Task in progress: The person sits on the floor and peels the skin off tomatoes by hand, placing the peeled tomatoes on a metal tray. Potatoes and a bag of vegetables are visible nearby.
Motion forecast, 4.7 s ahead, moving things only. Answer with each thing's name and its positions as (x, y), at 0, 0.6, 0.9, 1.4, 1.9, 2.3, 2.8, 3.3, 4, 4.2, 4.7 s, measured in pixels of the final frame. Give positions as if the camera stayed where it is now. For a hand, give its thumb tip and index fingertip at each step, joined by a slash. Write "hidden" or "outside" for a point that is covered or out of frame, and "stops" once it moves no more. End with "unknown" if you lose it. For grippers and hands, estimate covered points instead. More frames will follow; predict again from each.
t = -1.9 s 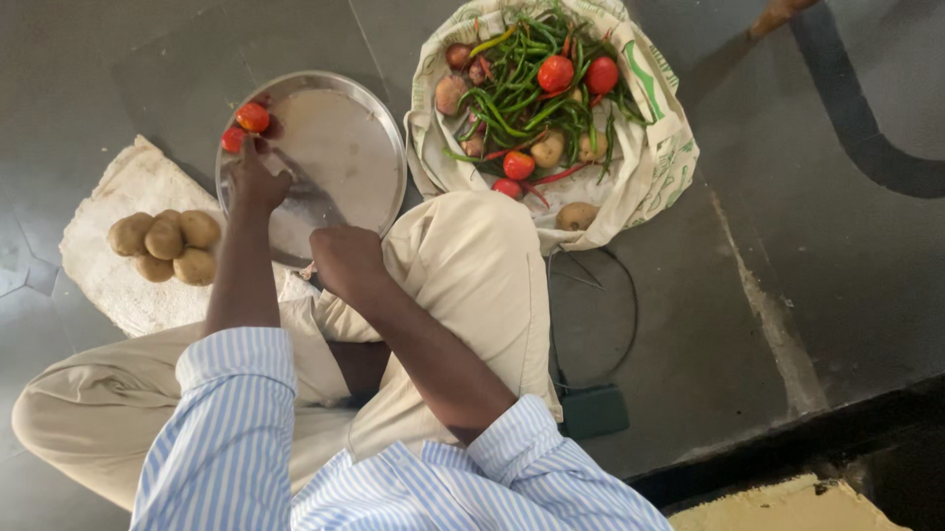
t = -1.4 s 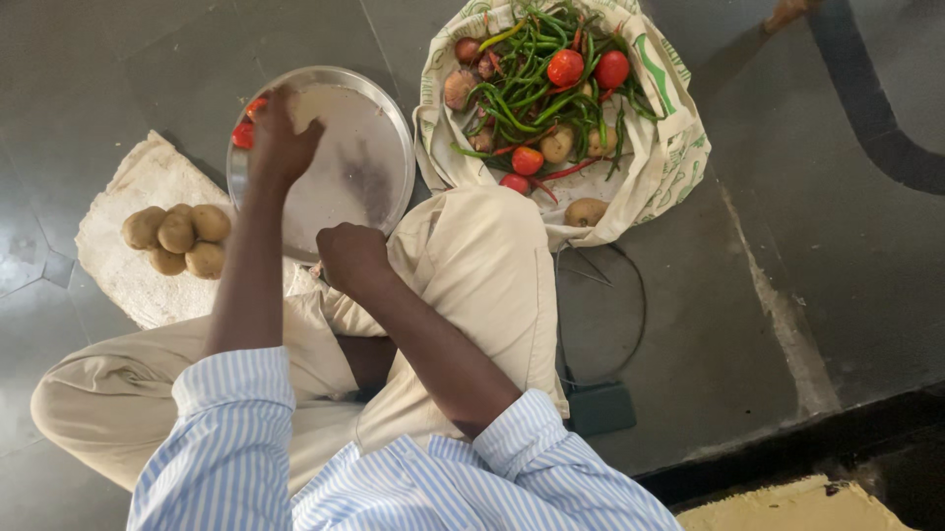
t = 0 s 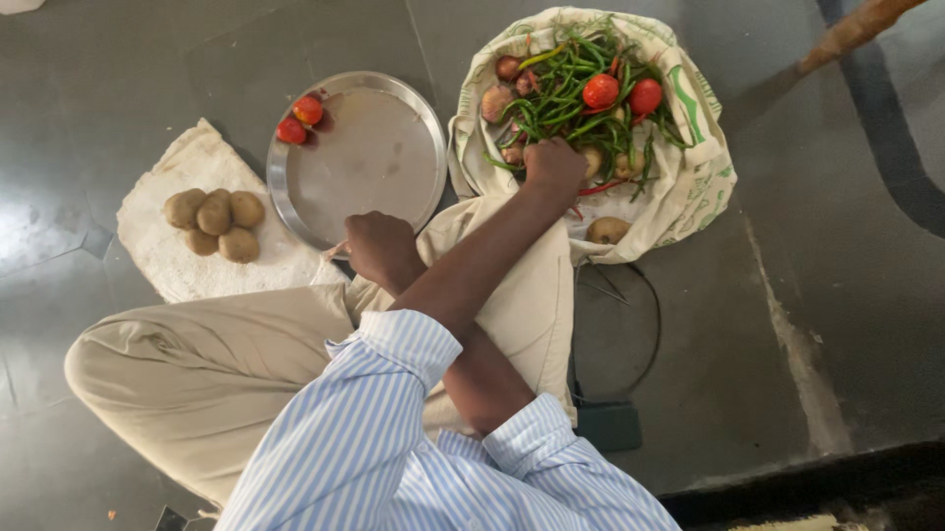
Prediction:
small red tomato: hidden hidden (605, 137) (288, 200) (271, 221) (282, 216) (260, 230) (275, 231) (267, 220) (278, 213) (269, 211)
small pinkish cloth rag: (337, 252) (341, 245) (342, 249) (355, 161) (301, 189) (292, 191) (268, 204) (271, 206) (285, 204) (270, 181) (299, 183)
left hand: (563, 178)/(563, 166) (612, 151)/(614, 149) (623, 157)/(615, 114) (325, 214)/(266, 161) (301, 236)/(255, 194) (290, 213)/(275, 214) (265, 211)/(285, 236) (235, 207)/(285, 247) (270, 223)/(257, 206) (290, 225)/(267, 193) (288, 228)/(253, 189)
right hand: (351, 244)/(359, 240) (350, 240)/(357, 237) (342, 244)/(353, 242) (356, 165)/(352, 168) (298, 203)/(291, 198) (304, 191)/(283, 205) (291, 234)/(286, 204) (284, 251)/(283, 212) (310, 234)/(280, 206) (305, 211)/(280, 185) (304, 217)/(289, 199)

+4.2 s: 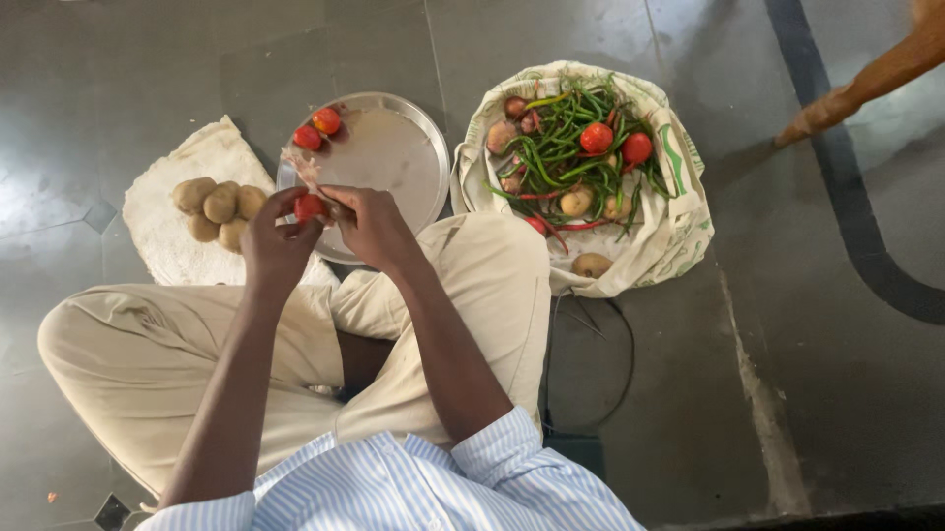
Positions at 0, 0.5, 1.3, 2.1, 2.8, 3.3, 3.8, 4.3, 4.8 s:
small red tomato: (309, 208) (307, 203) (318, 226) (294, 229) (327, 154) (338, 156) stops
small pinkish cloth rag: (310, 177) (334, 183) (341, 207) (319, 221) (357, 223) (369, 229) (364, 231) (315, 194) (351, 215)
left hand: (317, 220)/(302, 190) (319, 221)/(294, 182) (326, 242)/(309, 215) (298, 234)/(280, 212) (328, 165)/(298, 135) unknown
right hand: (335, 208)/(318, 182) (333, 214)/(322, 196) (341, 234)/(328, 218) (332, 239)/(314, 223) (380, 223)/(362, 213) (382, 225)/(368, 212) (374, 226)/(370, 215) (338, 220)/(315, 191) (367, 221)/(355, 208)

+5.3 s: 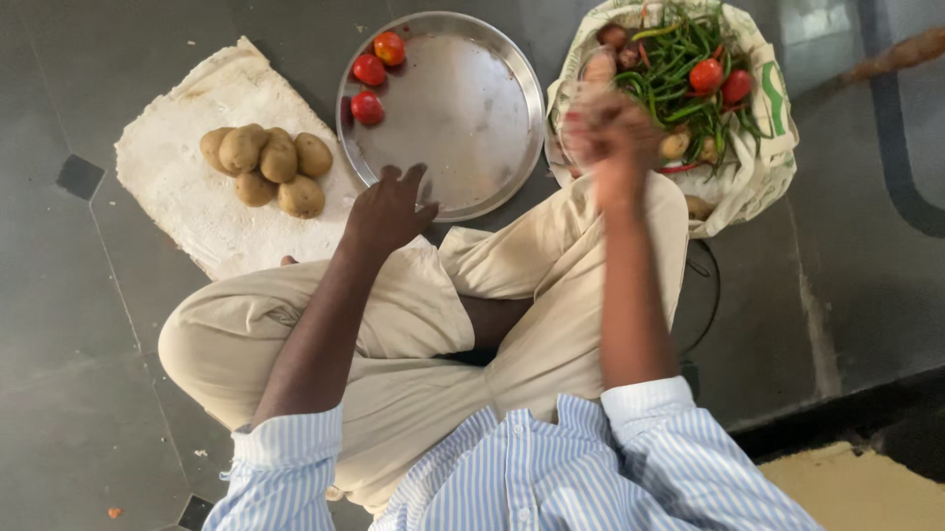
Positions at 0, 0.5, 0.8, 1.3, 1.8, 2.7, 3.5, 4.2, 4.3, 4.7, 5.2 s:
bright red tomato: (737, 87) (737, 87) (791, 39) outside (422, 224) (396, 230) (405, 226) (391, 217) (392, 217) (380, 219) (380, 227)
small pinkish cloth rag: (588, 121) (768, 85) (758, 96) (735, 121) (637, 146) (471, 188) (451, 173) (465, 185) stops
left hand: (436, 208)/(420, 164) (442, 216)/(422, 178) (444, 222)/(423, 181) (445, 204)/(437, 168) (465, 208)/(456, 184) (457, 214)/(435, 173) (460, 217)/(438, 174) (429, 187)/(438, 168) (428, 187)/(437, 167) (426, 187)/(435, 165) (414, 192)/(437, 178)
right hand: (600, 129)/(595, 108) (763, 89)/(768, 82) (735, 94)/(760, 67) (710, 110)/(753, 71) (462, 226)/(492, 180) (471, 193)/(466, 168) (471, 186)/(464, 166) stops

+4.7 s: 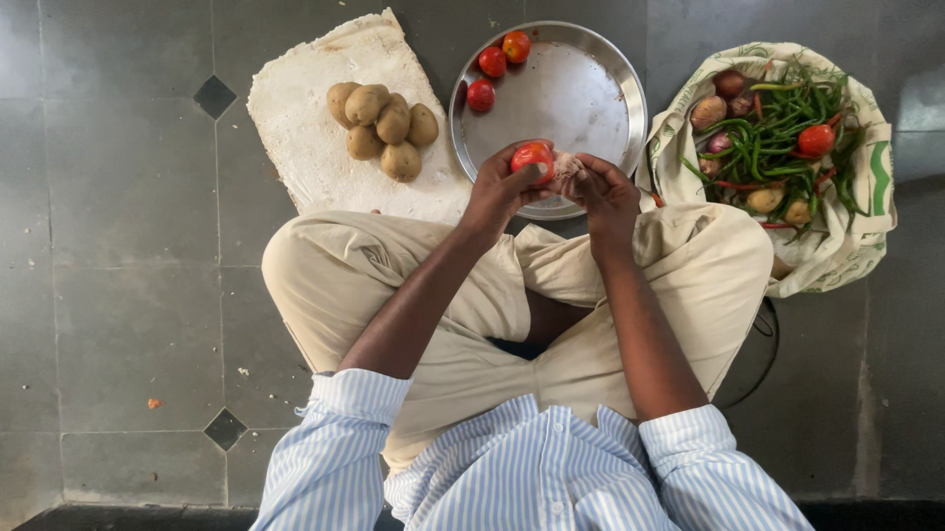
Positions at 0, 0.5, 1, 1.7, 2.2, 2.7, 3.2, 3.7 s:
left hand: (539, 163)/(549, 146) (527, 165)/(551, 157) (526, 161)/(544, 155) (528, 164)/(548, 155) (533, 167)/(549, 147) (525, 163)/(550, 153) (519, 163)/(534, 159) (531, 172)/(536, 156)

